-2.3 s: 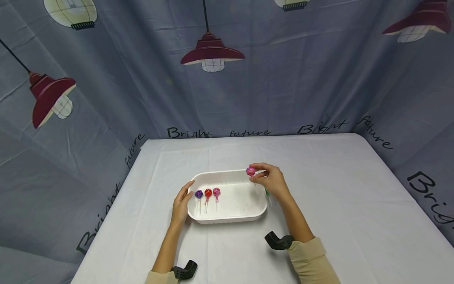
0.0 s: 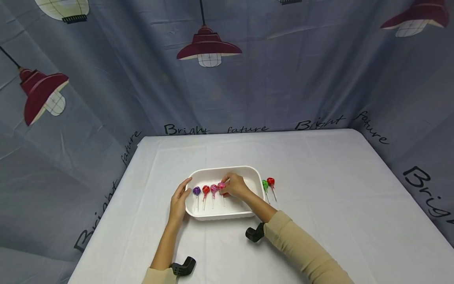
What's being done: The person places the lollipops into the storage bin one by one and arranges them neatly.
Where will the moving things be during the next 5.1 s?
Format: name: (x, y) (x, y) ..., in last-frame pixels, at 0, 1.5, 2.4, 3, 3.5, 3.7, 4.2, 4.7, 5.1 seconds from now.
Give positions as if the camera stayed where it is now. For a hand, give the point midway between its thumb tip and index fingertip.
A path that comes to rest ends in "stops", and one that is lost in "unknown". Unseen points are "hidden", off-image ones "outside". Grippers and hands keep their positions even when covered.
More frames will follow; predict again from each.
right hand: (226, 188) (235, 180) (279, 171) (277, 183) stops

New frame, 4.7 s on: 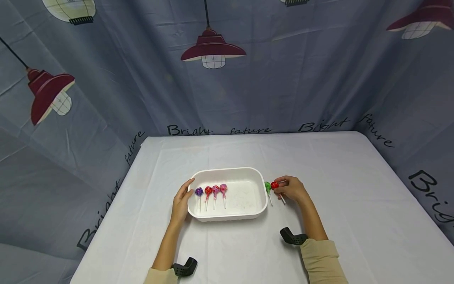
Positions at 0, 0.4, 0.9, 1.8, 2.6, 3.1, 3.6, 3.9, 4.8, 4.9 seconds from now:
red lollipop: (275, 186) (275, 186) (278, 177) (255, 165) (232, 179) (231, 185) stops
right hand: (280, 186) (279, 186) (284, 177) (260, 164) (237, 179) (235, 186) (235, 189) (236, 189) (241, 185) (244, 182)

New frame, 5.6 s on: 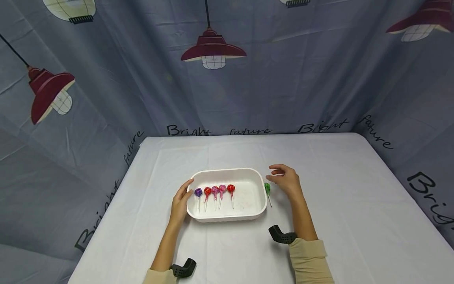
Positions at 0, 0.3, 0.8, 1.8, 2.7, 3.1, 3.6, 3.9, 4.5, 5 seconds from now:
green lollipop: (267, 188) (267, 188) (268, 187) (271, 185) (267, 171) (255, 171) (242, 175) (239, 179) (238, 185) (239, 188)
right hand: (275, 172) (274, 179) (272, 187) (276, 186) (272, 172) (260, 172) (246, 176) (243, 179) (243, 184) (243, 187)

